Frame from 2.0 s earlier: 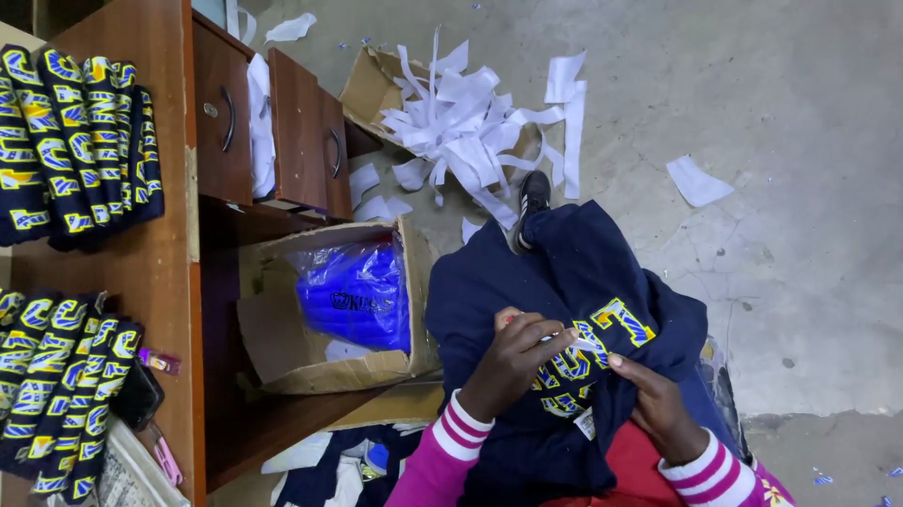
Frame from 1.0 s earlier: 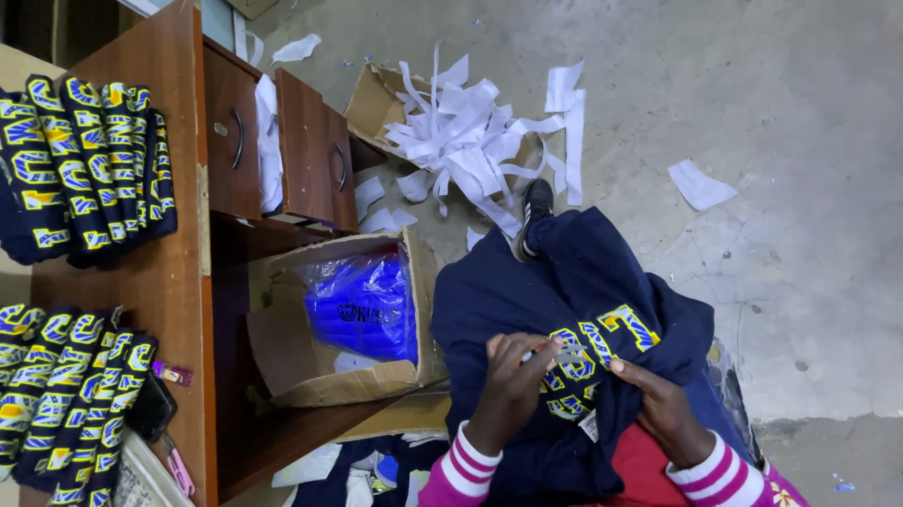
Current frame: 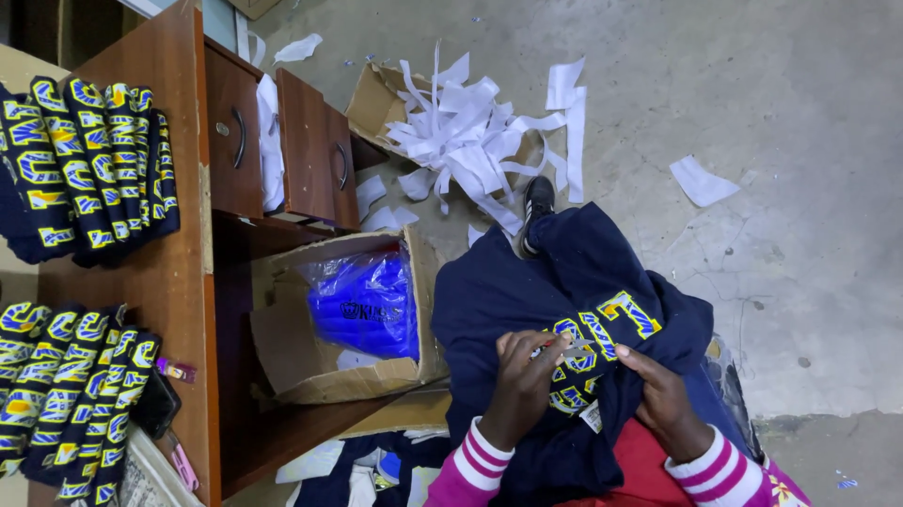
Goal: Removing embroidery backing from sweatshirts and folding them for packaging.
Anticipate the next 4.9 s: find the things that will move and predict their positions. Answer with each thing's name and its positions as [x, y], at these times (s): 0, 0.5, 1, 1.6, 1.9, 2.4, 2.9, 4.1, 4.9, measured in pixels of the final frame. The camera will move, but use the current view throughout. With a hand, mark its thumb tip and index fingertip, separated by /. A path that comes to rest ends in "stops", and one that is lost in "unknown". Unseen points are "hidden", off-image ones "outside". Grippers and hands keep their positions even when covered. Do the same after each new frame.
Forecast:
navy sweatshirt with ISK LIONS lettering: [567, 345] [566, 346] [565, 344] [566, 347] [568, 340] [579, 364] [591, 342] [582, 339] [580, 333]
small red-handled thread snips: [562, 348] [565, 348] [572, 350] [570, 345] [546, 358] [644, 492] [584, 362] [614, 361] [616, 371]
left hand: [555, 355]/[568, 336] [559, 356]/[570, 339] [557, 357]/[571, 343] [555, 354]/[567, 339] [532, 356]/[546, 333] outside/[677, 497] [603, 382]/[583, 333] [601, 369]/[620, 347] [609, 383]/[622, 364]
right hand: [628, 369]/[620, 349] [616, 385]/[617, 354] [619, 354]/[607, 347] [614, 385]/[617, 355] [634, 366]/[623, 336] [653, 428]/[644, 387] [699, 414]/[695, 399] [697, 390]/[670, 365] [676, 389]/[676, 374]

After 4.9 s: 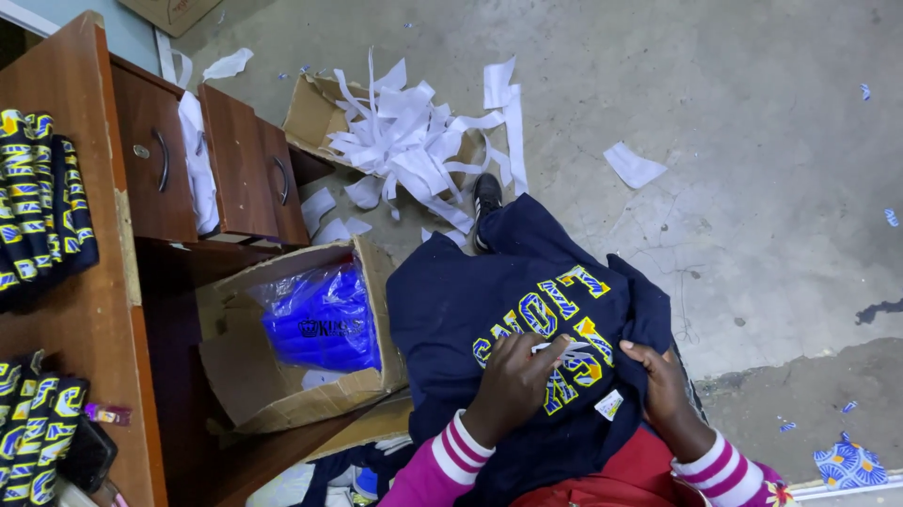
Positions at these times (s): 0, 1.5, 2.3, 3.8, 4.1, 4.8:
small red-handled thread snips: [562, 346] [580, 348] [568, 355] [596, 441] [595, 418] [592, 370]
left hand: [556, 359]/[566, 339] [560, 360]/[570, 341] [555, 367]/[583, 348] [593, 447]/[628, 441] [612, 454]/[636, 466] [587, 378]/[601, 367]
right hand: [625, 359]/[624, 345] [633, 352]/[630, 345] [626, 346]/[620, 329] [706, 375]/[671, 343] [638, 379]/[647, 353] [623, 351]/[624, 327]

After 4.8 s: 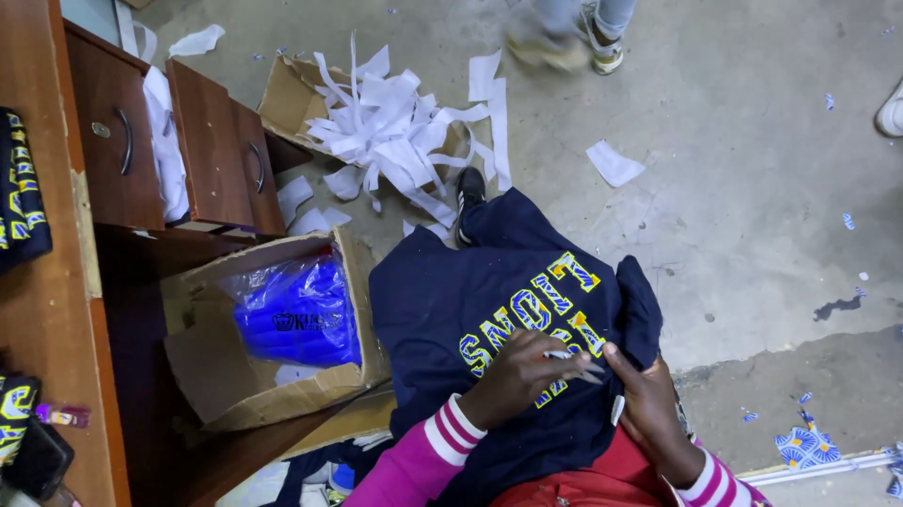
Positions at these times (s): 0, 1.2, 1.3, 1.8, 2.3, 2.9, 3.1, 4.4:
small red-handled thread snips: [576, 365] [563, 362] [553, 372] [506, 420] [463, 464] [490, 462] [496, 452] [502, 352]
left hand: [571, 372]/[585, 361] [579, 378]/[575, 329] [598, 429]/[601, 430] [488, 284]/[496, 257] [488, 470]/[478, 436] [508, 476]/[507, 477] [505, 467]/[502, 472] [517, 364]/[487, 321]
right hand: [606, 346]/[606, 322] [619, 342]/[614, 323] [621, 339]/[617, 320] [630, 377]/[639, 357] [575, 421]/[604, 449] [549, 366]/[536, 358] [527, 376]/[511, 366] [608, 345]/[586, 337]

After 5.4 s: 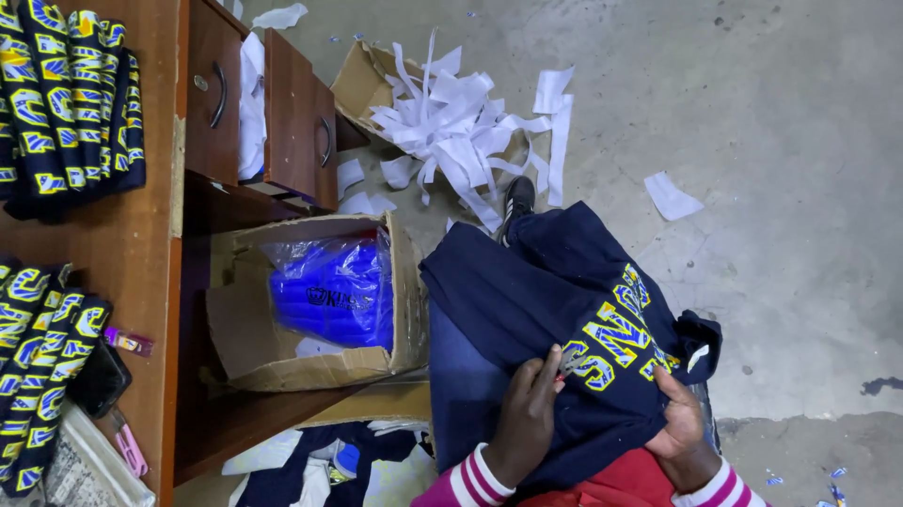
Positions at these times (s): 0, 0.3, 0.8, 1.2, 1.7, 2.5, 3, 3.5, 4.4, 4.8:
small red-handled thread snips: [566, 363] [570, 364] [565, 374] [566, 374] [567, 372] [575, 382] [575, 384] [561, 373] [557, 379] [555, 382]
left hand: [554, 383]/[556, 349] [554, 383]/[562, 353] [554, 392]/[555, 358] [555, 394]/[561, 360] [555, 390]/[557, 355] [567, 400]/[573, 368] [562, 404]/[572, 372] [550, 391]/[550, 359] [551, 390]/[544, 351] [566, 389]/[560, 354]
right hand: [659, 369]/[625, 356] [656, 372]/[622, 356] [657, 370]/[627, 353] [656, 371]/[626, 354] [653, 371]/[620, 354] [639, 369]/[612, 353] [638, 369]/[616, 353] [641, 371]/[620, 353] [625, 387]/[605, 369] [599, 367]/[572, 355]

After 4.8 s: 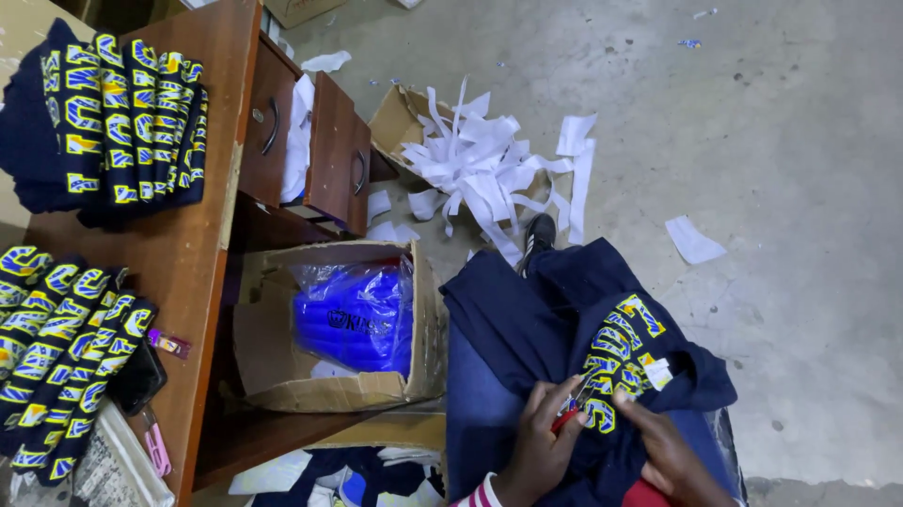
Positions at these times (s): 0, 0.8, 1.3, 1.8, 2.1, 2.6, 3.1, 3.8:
left hand: [582, 413]/[577, 378] [561, 411]/[561, 389] [562, 412]/[563, 388] [565, 412]/[566, 389] [563, 411]/[566, 389] [567, 407]/[565, 381] stops
right hand: [616, 395]/[589, 383] [620, 395]/[606, 390] [622, 396]/[607, 383] [622, 396]/[609, 383] [622, 395]/[608, 377] [617, 407]/[611, 393] [623, 429]/[604, 403] [612, 396]/[617, 370]

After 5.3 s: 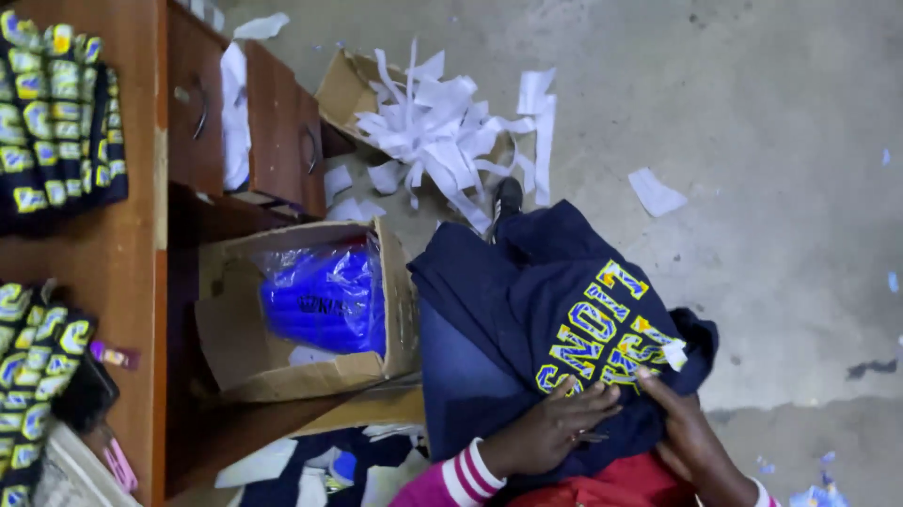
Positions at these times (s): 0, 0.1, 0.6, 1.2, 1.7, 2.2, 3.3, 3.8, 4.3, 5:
navy sweatshirt with ISK LIONS lettering: [587, 321] [582, 327] [580, 328] [585, 322] [584, 321] [581, 318] [582, 318] [581, 317] [580, 315] [579, 343]
small red-handled thread snips: [588, 437] [588, 440] [522, 358] [571, 341] [574, 343] [574, 351] [569, 371] [572, 371] [572, 371] [589, 334]
left hand: [592, 433]/[620, 408] [588, 436]/[612, 431] [545, 354]/[558, 343] [562, 357]/[565, 326] [561, 354]/[571, 330] [554, 366]/[571, 341] [560, 383]/[571, 356] [558, 382]/[574, 360] [559, 383]/[574, 361] [583, 341]/[598, 362]
right hand: [639, 372]/[631, 342] [628, 400]/[614, 372] [644, 379]/[615, 358] [653, 370]/[621, 352] [651, 370]/[624, 351] [639, 362]/[619, 349] [635, 358]/[613, 347] [632, 356]/[609, 349] [632, 357]/[608, 347] [613, 459]/[598, 423]

